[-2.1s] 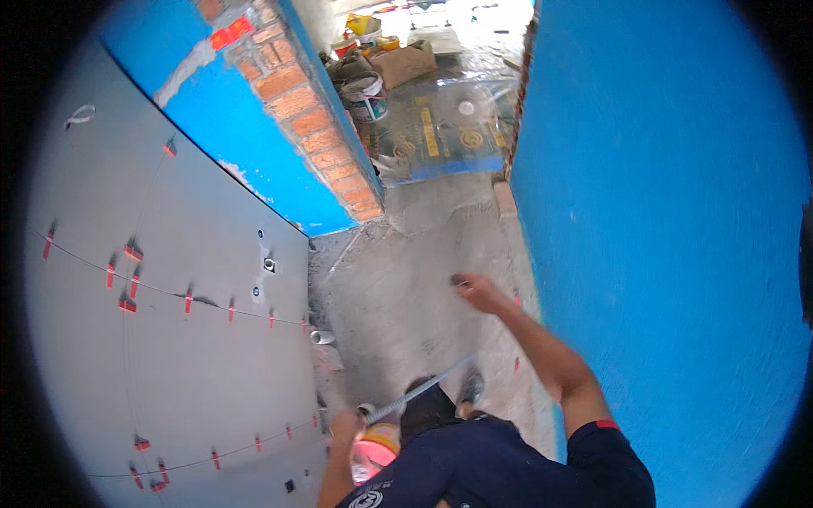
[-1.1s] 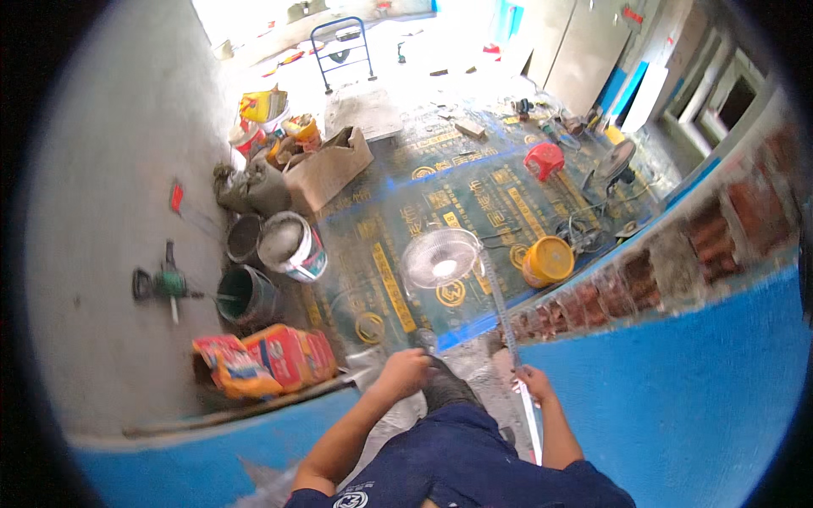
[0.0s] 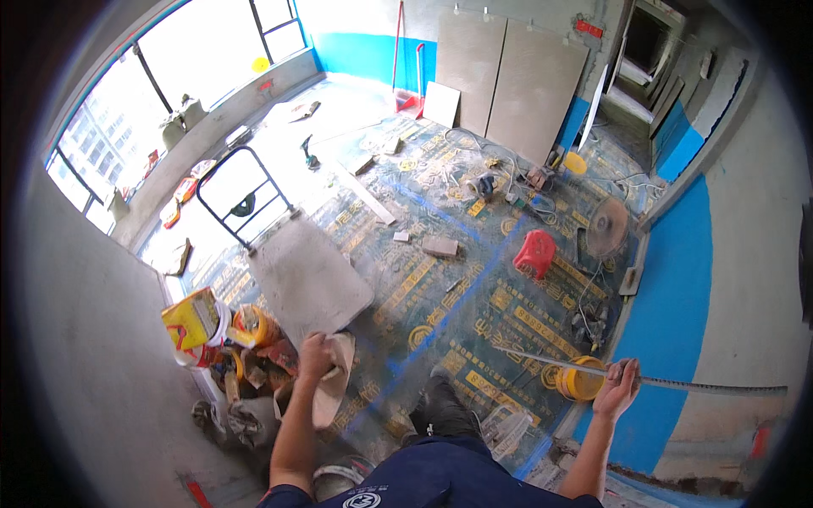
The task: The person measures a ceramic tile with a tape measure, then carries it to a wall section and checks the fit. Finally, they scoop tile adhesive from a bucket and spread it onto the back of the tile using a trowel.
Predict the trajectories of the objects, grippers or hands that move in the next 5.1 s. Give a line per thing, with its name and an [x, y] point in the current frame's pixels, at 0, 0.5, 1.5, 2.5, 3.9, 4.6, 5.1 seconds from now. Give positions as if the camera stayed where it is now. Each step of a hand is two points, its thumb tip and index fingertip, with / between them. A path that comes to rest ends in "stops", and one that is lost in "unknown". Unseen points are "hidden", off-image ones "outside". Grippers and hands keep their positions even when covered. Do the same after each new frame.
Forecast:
steel measuring tape strip: [629, 377] [430, 205] [322, 67] [379, 76] [398, 104] [428, 91] [433, 87]
square beige ceramic tile: hidden hidden hidden hidden [431, 104] [475, 101] [478, 108]
left hand: [328, 346]/[327, 344] [414, 235]/[407, 226] [350, 80]/[352, 84] [406, 79]/[411, 82] [427, 101]/[428, 107] [439, 92]/[434, 97] [441, 90]/[437, 93]
right hand: [632, 360]/[619, 366] [427, 196]/[421, 202] [491, 134]/[491, 138] [444, 95]/[449, 92] [438, 103]/[441, 104] [478, 94]/[483, 96] [483, 98]/[488, 100]

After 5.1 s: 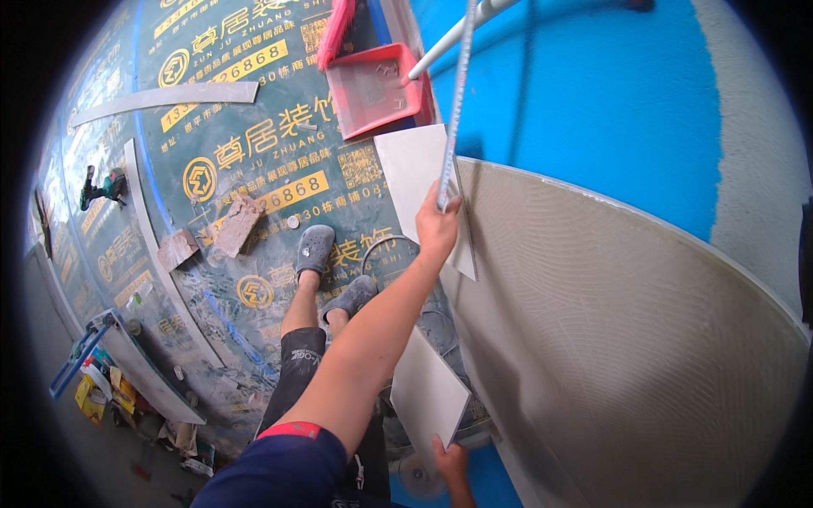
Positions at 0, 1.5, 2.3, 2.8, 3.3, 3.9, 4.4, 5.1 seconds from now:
steel measuring tape strip: [452, 133] [276, 494] [295, 501] [286, 497] [273, 452] [284, 415] stops
square beige ceramic tile: [428, 396] [308, 438] [280, 484] [288, 469] [278, 428] [285, 385] [285, 389] [282, 407]
square off-white ceramic tile: [420, 188] [443, 158] stops
left hand: [451, 198]/[434, 181] [304, 503]/[305, 502] [306, 504]/[310, 503] [298, 503]/[302, 501] [276, 456]/[281, 456] [287, 425]/[287, 422] stops
right hand: [435, 438]/[439, 441] [337, 459]/[348, 446] [299, 503]/[302, 494] [298, 481]/[301, 477] [290, 442]/[289, 435] [309, 401]/[312, 394] [310, 403]/[316, 400] [286, 404]/[277, 396]

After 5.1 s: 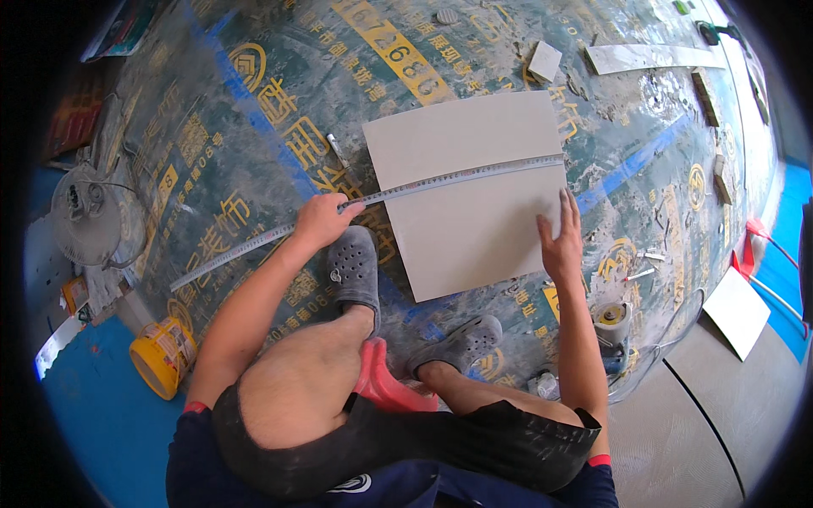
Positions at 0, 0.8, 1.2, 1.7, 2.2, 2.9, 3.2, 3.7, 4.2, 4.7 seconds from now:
steel measuring tape strip: [366, 201] [380, 194] [365, 199] [364, 200] [373, 198] [460, 120] [600, 27] [498, 280] [513, 276] [512, 275]
left hand: [361, 208]/[340, 215] [357, 205]/[335, 213] [363, 205]/[341, 212] [364, 205]/[344, 214] [367, 205]/[364, 200] [354, 73]/[353, 72] unknown
right hand: [541, 218]/[562, 194] [516, 195]/[545, 163] [522, 197]/[550, 164] [522, 196]/[550, 165] [521, 196]/[549, 163] [559, 214]/[563, 204] [664, 238]/[647, 190] [507, 334]/[503, 339] [508, 309]/[507, 314] [508, 304]/[506, 304]

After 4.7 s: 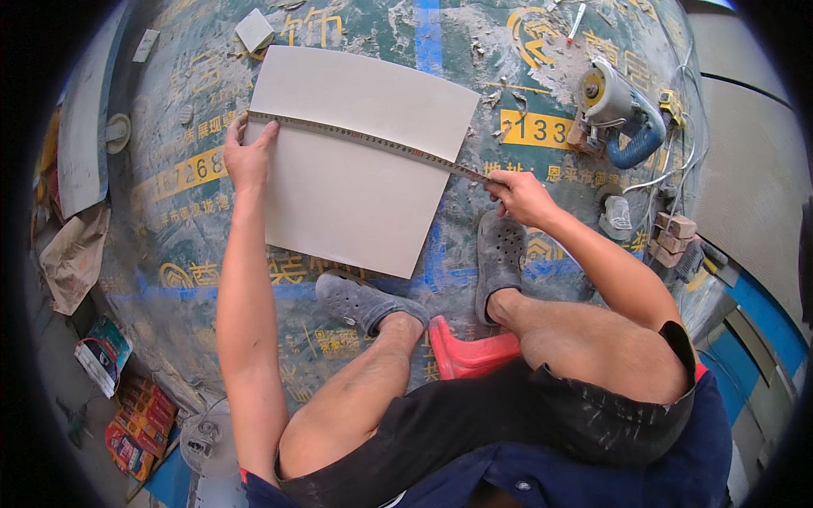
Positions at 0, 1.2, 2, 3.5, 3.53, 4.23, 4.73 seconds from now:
steel measuring tape strip: [457, 169] [461, 171] [454, 167] [458, 168] [457, 168] [454, 169] [498, 141]
left hand: [274, 122]/[249, 115] [278, 123]/[251, 116] [279, 122]/[252, 116] [279, 124]/[250, 117] [279, 124]/[250, 117] [281, 120]/[252, 113] [319, 257]/[323, 266]
right hand: [489, 189]/[490, 190] [490, 189]/[491, 192] [491, 189]/[493, 192] [491, 188]/[497, 194] [491, 188]/[497, 195] [493, 192]/[498, 194] [599, 105]/[599, 107]

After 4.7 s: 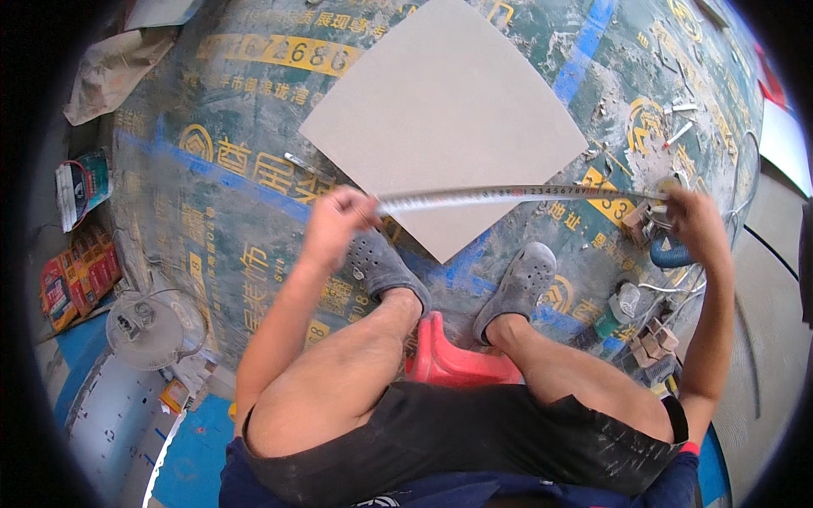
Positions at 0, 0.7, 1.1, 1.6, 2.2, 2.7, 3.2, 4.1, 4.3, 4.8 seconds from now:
steel measuring tape strip: [597, 192] [596, 143] [599, 144] [612, 128] [615, 126] [614, 126] [611, 130] [723, 174] [728, 212] hidden
left hand: [375, 199]/[372, 209] [432, 274]/[440, 269] [423, 269]/[430, 268] [418, 268]/[426, 266] [418, 266]/[427, 265] [417, 264]/[426, 265] [422, 267]/[429, 265] [436, 225]/[432, 235] [413, 195]/[418, 208] [401, 191]/[404, 190]
right hand: [672, 208]/[670, 210] [623, 132]/[627, 137] [609, 138]/[619, 135] [605, 131]/[608, 125] [605, 132]/[608, 128] [603, 130]/[610, 129] [607, 132]/[614, 131] [719, 191]/[717, 205] [717, 223]/[715, 236] [702, 220]/[701, 215]

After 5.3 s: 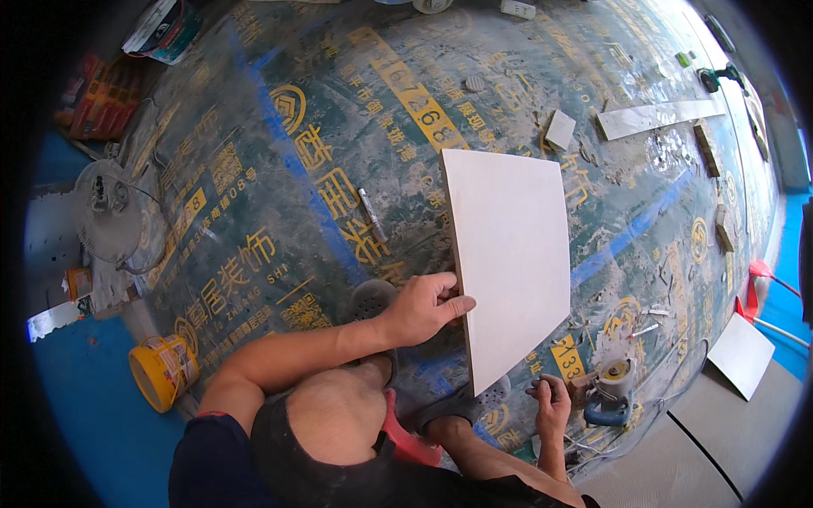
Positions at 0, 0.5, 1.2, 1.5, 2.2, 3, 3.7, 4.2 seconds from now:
square beige ceramic tile: [508, 260] [517, 258] [562, 250] [551, 256] [504, 246] [379, 381] hidden hidden
left hand: [471, 300]/[463, 303] [488, 299]/[488, 299] [569, 274]/[565, 289] [555, 273]/[548, 288] [468, 271]/[466, 267] outside unknown
right hand: [544, 383]/[541, 378] [535, 369]/[516, 366] [578, 373]/[560, 366] [567, 377]/[548, 369] [503, 372]/[483, 372] unknown

